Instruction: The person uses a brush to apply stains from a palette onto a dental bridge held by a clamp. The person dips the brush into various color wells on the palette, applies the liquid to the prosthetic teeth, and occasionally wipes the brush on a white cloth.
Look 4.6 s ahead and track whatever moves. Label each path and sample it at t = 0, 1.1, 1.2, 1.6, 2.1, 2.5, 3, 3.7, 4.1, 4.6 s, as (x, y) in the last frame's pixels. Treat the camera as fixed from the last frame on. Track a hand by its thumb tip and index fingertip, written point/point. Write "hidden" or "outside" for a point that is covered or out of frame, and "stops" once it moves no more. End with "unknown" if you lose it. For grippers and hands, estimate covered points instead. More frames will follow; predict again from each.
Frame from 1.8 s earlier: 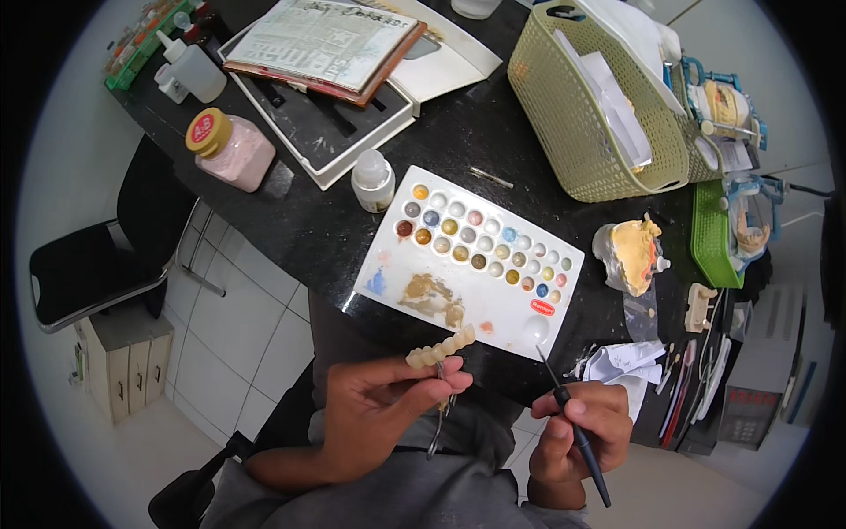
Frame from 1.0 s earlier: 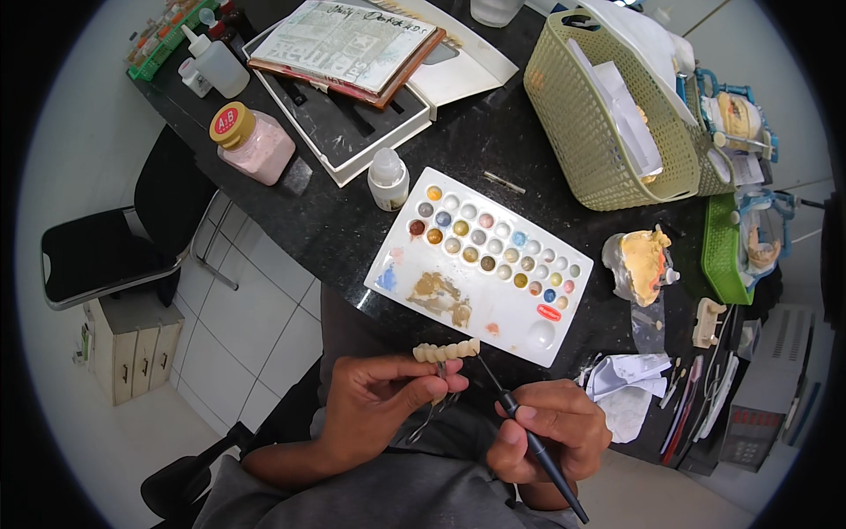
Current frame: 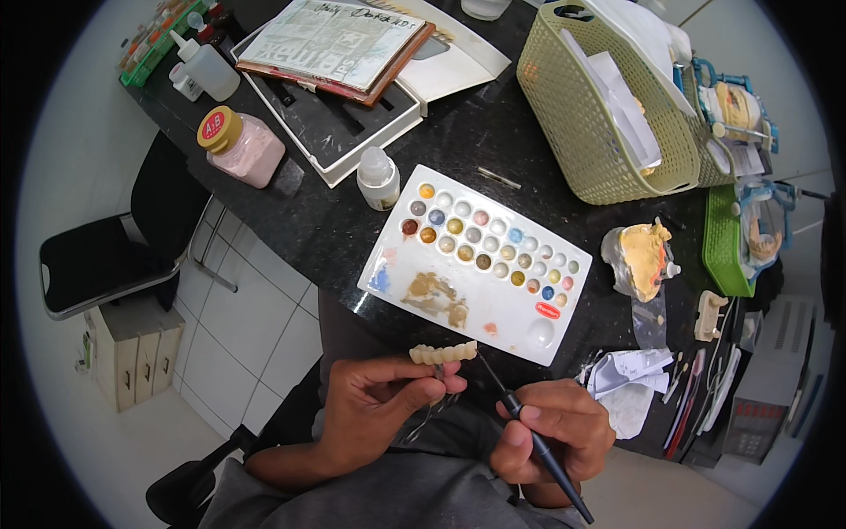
dental bridge on a metal clamp: (443, 353) (424, 344) (424, 345) (428, 345) (433, 360) (435, 374) (436, 375) (436, 381) (436, 371) (432, 364)
dark-handled fine brush: (534, 438) (537, 445) (537, 447) (581, 449) (674, 369) (648, 332) (646, 336) (648, 332) (582, 437) (576, 433)
right hand: (501, 414)/(527, 409) (497, 414)/(525, 408) (497, 414)/(524, 408) (542, 419)/(568, 407) (630, 338)/(645, 327) (594, 298)/(608, 287) (595, 301)/(612, 288) (604, 303)/(617, 294) (548, 409)/(565, 393) (540, 399)/(556, 383)

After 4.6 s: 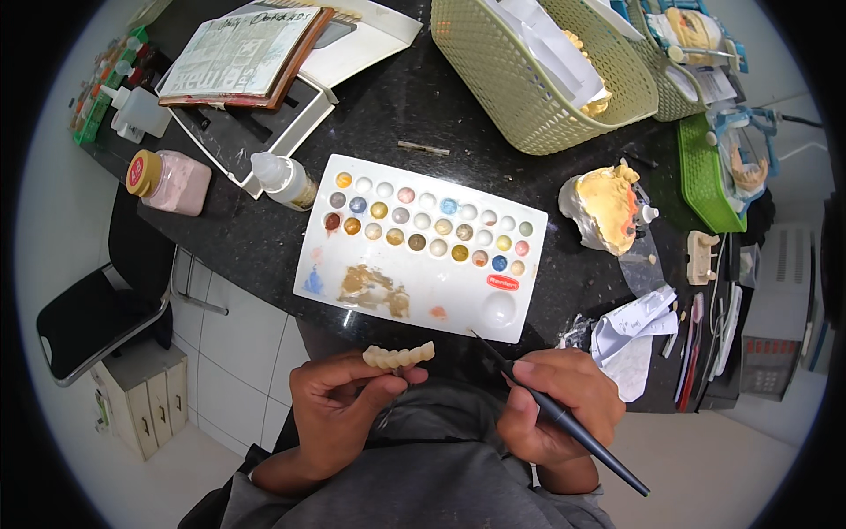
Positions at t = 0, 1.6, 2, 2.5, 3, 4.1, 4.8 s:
dental bridge on a metal clamp: (398, 357) (417, 347) (413, 339) (412, 339) (408, 340) (391, 335) (387, 338)
dark-handled fine brush: (559, 414) (569, 419) (524, 437) (520, 433) (519, 434) stops
right hand: (515, 380)/(527, 362) (528, 400)/(553, 377) (486, 412)/(507, 400) (481, 406)/(497, 393) (480, 404)/(497, 392) (471, 405)/(490, 396) (473, 407)/(488, 398)

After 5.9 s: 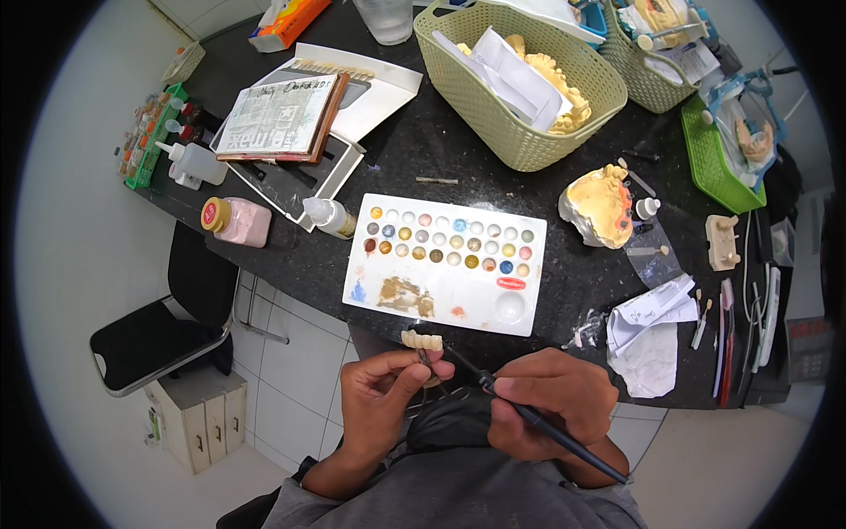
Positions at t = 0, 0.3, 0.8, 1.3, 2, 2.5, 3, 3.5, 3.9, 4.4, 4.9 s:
dark-handled fine brush: (534, 417) (533, 421) (533, 417) (533, 417) (561, 411) (519, 410) (518, 411) (517, 412) (517, 413) (563, 398) (530, 414)
left hand: (424, 369)/(434, 353) (425, 365)/(433, 361) (429, 367)/(434, 359) (432, 372)/(435, 356) (436, 373)/(437, 353) (434, 371)/(436, 358) (434, 371)/(435, 358) (434, 372)/(435, 360) (434, 371)/(435, 359) (443, 377)/(442, 364) (441, 374)/(443, 361)
right hand: (494, 394)/(506, 379) (492, 396)/(503, 382) (496, 395)/(504, 381) (497, 396)/(509, 384) (518, 388)/(531, 373) (480, 385)/(490, 367) (482, 384)/(492, 369) (482, 388)/(492, 371) (481, 394)/(488, 377) (529, 375)/(543, 358) (498, 402)/(506, 384)

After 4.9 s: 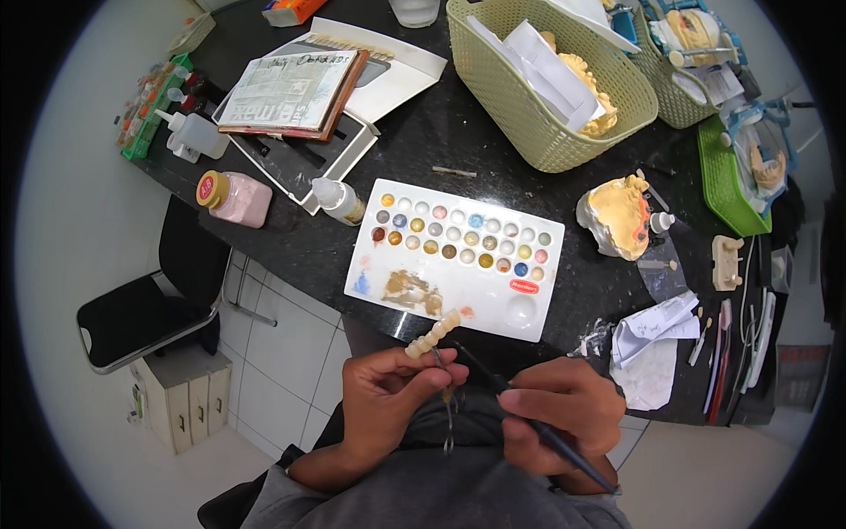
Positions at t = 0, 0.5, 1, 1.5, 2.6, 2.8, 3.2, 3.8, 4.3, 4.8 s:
dental bridge on a metal clamp: (435, 335) (440, 335) (441, 336) (439, 338) (440, 339) (440, 339) (441, 338) (437, 341) (400, 353) (398, 371)
dark-handled fine brush: (535, 422) (515, 417) (518, 417) (515, 420) (513, 423) (511, 421) (517, 421) (575, 408) (590, 299) (519, 199)
left hand: (441, 374)/(443, 361) (445, 374)/(447, 364) (446, 375)/(448, 361) (446, 375)/(448, 362) (449, 375)/(448, 358) (450, 374)/(447, 356) (450, 375)/(447, 356) (446, 376)/(446, 364) (413, 384)/(414, 360) (406, 390)/(407, 358)
right hand: (502, 408)/(515, 391) (486, 398)/(501, 385) (489, 398)/(503, 384) (489, 402)/(500, 390) (487, 408)/(501, 394) (486, 401)/(497, 389) (488, 404)/(500, 389) (544, 401)/(562, 382) (545, 295)/(561, 266) (461, 225)/(470, 224)

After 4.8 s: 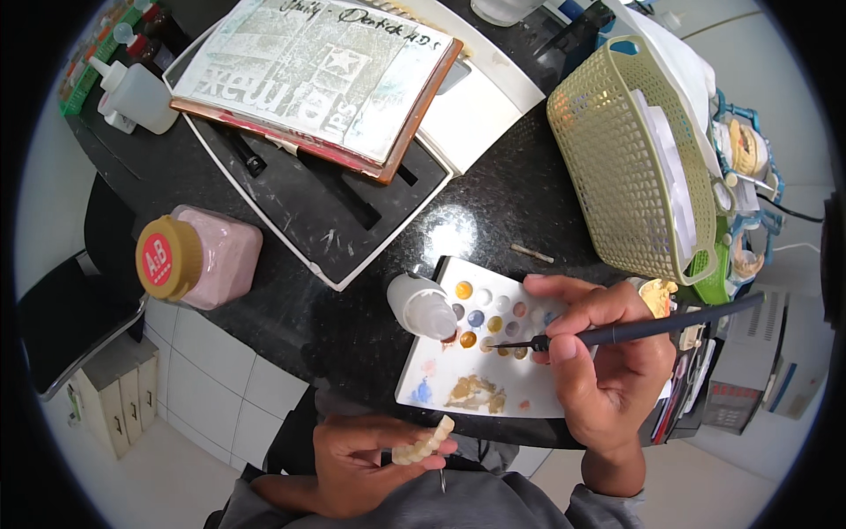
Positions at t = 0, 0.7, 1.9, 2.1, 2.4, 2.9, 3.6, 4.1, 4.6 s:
dental bridge on a metal clamp: (426, 446) (426, 449) (461, 399) (461, 396) (463, 400) (466, 401) (443, 431) (450, 446) (453, 413)
dark-handled fine brush: (627, 331) (621, 337) (540, 482) (540, 482) (544, 480) (546, 486) (641, 350) (617, 353) (608, 479)
left hand: (436, 461)/(437, 434) (442, 463)/(435, 437) (470, 440)/(473, 425) (468, 439)/(472, 418) (473, 442)/(475, 426) (474, 442)/(476, 422) (453, 456)/(458, 430) (463, 458)/(458, 441) (462, 447)/(464, 424)
right hand: (554, 336)/(561, 334) (542, 347)/(562, 335) (507, 466)/(536, 463) (508, 466)/(536, 463) (512, 468)/(539, 461) (518, 473)/(539, 465) (576, 354)/(581, 340) (544, 353)/(549, 341) (589, 514)/(602, 465)

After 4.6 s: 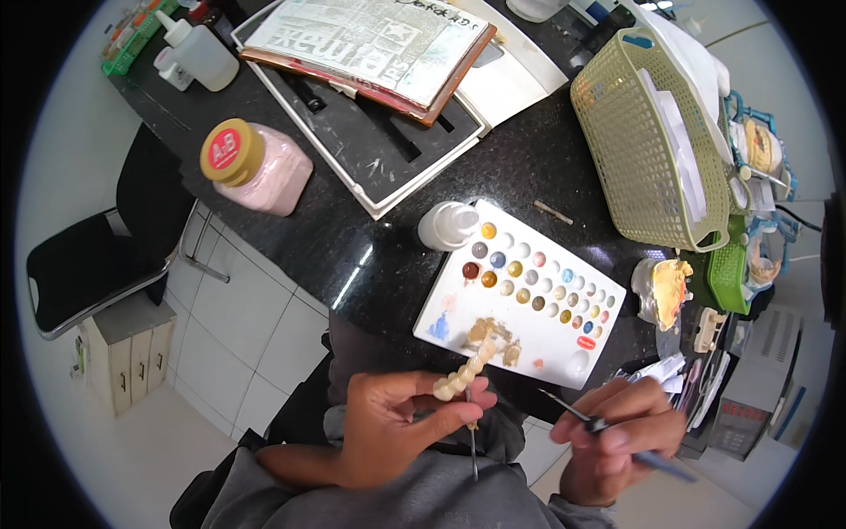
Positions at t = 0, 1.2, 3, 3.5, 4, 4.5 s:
dental bridge on a metal clamp: (467, 373) (471, 354) (458, 371) (453, 400) (461, 376) (459, 346)
dark-handled fine brush: (619, 439) (528, 452) (679, 338) (630, 306) (658, 375) (527, 457)
left hand: (472, 409)/(476, 386) (468, 398)/(474, 380) (465, 412)/(468, 385) (462, 428)/(465, 397) (467, 414)/(470, 389) (464, 395)/(466, 380)
right hand: (598, 475)/(613, 427) (498, 433)/(521, 425) (631, 330)/(637, 310) (559, 307)/(564, 291) (619, 384)/(629, 358) (491, 440)/(518, 435)

